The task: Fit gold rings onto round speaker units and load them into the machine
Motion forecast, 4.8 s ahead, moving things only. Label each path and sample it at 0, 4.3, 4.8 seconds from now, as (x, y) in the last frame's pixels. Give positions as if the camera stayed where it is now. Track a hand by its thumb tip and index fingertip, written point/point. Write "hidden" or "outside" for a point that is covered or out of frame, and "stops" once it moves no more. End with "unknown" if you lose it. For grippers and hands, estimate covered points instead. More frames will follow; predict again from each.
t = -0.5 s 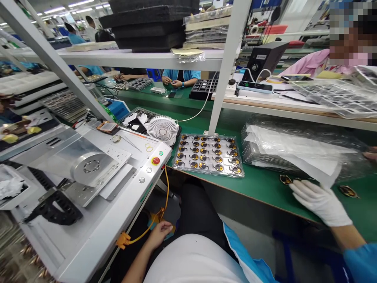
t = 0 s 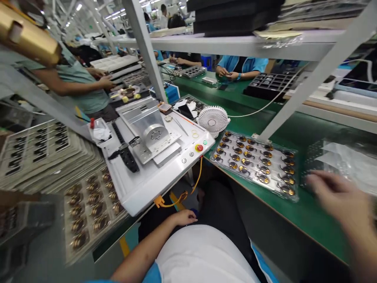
left hand: (199, 222)/(196, 221) outside (77, 199)/(80, 195)

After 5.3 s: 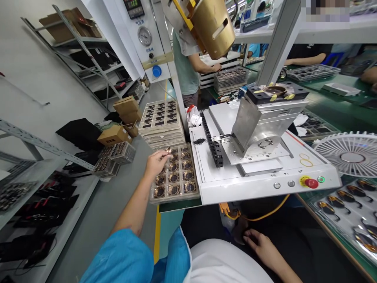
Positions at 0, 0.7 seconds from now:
gold ring: (168, 153) (190, 154)
left hand: (169, 155)/(169, 156) (196, 158)/(190, 166)
right hand: (244, 237)/(245, 241) (277, 93)/(271, 81)

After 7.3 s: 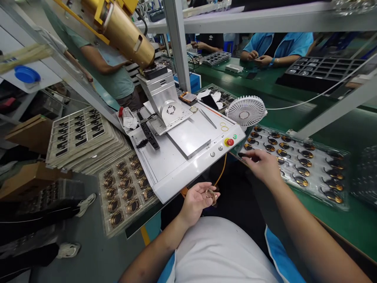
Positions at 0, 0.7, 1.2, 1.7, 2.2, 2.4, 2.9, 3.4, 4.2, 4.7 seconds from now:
gold ring: (210, 197) (208, 211) (207, 210) (200, 205) (199, 211) (210, 207) (213, 208) (209, 203) (199, 199) (200, 199)
round black speaker unit: (243, 156) (212, 186) (210, 189) (201, 184) (190, 180) (201, 176) (211, 177) (213, 180) (200, 199) (201, 199)
left hand: (213, 201)/(211, 185) (208, 221)/(209, 183) (204, 221)/(209, 188) (197, 213)/(202, 184) (204, 227)/(189, 182) (217, 219)/(205, 181) (220, 223)/(214, 190) (216, 219)/(211, 188) (203, 214)/(194, 189) (204, 212)/(194, 189)
right hand: (243, 157)/(242, 156) (214, 182)/(209, 185) (213, 185)/(205, 185) (208, 178)/(211, 182) (207, 148)/(215, 151) (201, 184)/(199, 174) (209, 177)/(207, 179) (210, 180)/(212, 182) (197, 202)/(207, 194) (199, 203)/(207, 193)

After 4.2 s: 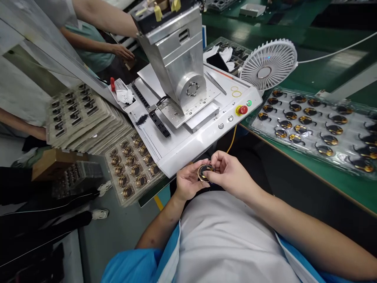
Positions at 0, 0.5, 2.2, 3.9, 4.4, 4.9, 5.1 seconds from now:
gold ring: (205, 173) (206, 173) (202, 165) hidden hidden hidden hidden
round black speaker unit: (206, 172) (207, 172) (202, 165) hidden hidden hidden hidden
left hand: (210, 186)/(199, 163) (210, 185)/(199, 163) (210, 174)/(194, 151) unknown
right hand: (203, 176)/(214, 167) (205, 176)/(213, 166) (204, 147)/(217, 150) (288, 158)/(290, 160) (220, 177)/(220, 178) (219, 179)/(220, 180) (219, 180)/(220, 181)

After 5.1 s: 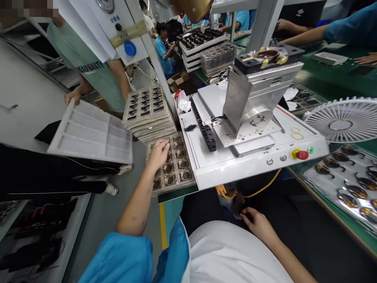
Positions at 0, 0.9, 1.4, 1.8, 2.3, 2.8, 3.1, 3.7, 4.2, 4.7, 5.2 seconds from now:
gold ring: (268, 54) (268, 54) (264, 39) (343, 90) (300, 165) (293, 169) (298, 171) (259, 199) (256, 203) (265, 213) (249, 202)
gold ring: (167, 144) (187, 140) (195, 126) (249, 60) (264, 55) (240, 44) stops
round black speaker unit: (322, 169) (322, 169) (322, 169) (322, 169) (322, 169) (322, 169) (322, 169) (322, 169) (330, 162) (280, 198) (256, 177)
left hand: (170, 143)/(172, 141) (186, 146)/(185, 149) (192, 133)/(191, 134) (255, 58)/(248, 69) (282, 93)/(273, 60) (278, 98)/(272, 60) (260, 187)/(259, 178) (266, 212)/(261, 191) (262, 215)/(255, 195) (270, 230)/(273, 196) (254, 214)/(249, 178)
right hand: (242, 213)/(242, 216) (299, 70)/(300, 64) (267, 47)/(269, 33) (345, 101)/(348, 84) (300, 163)/(305, 151) (286, 169)/(301, 150) (289, 172)/(297, 154) (288, 182)/(290, 175) (322, 164)/(324, 168) (286, 198)/(280, 204) (269, 135)/(278, 141)

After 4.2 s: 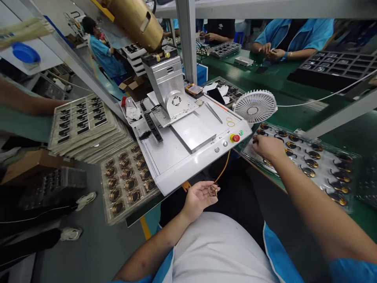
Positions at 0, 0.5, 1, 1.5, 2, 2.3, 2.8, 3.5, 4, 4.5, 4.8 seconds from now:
gold ring: (213, 191) (218, 198) (206, 194) (212, 195) (210, 201) (211, 200) (200, 189) (203, 193) (202, 193) (193, 182) (197, 187)
round black speaker unit: (256, 140) (226, 181) (207, 169) (209, 166) (212, 173) (213, 173) (207, 189) (203, 192) (202, 192) (193, 181) (197, 187)
left hand: (217, 200)/(212, 184) (221, 213)/(222, 181) (208, 204)/(204, 171) (221, 209)/(212, 173) (218, 217)/(212, 187) (217, 216)/(212, 186) (201, 203)/(197, 180) (205, 207)/(198, 183) (205, 206)/(197, 185) (195, 191)/(192, 175) (205, 200)/(197, 176)
right hand: (252, 143)/(253, 145) (228, 181)/(226, 186) (211, 130)/(218, 134) (206, 171)/(203, 166) (207, 176)/(207, 175) (209, 174)/(209, 175) (201, 190)/(211, 188) (202, 194)/(209, 184) (196, 193)/(208, 194) (203, 144)/(213, 149) (210, 129)/(220, 135)

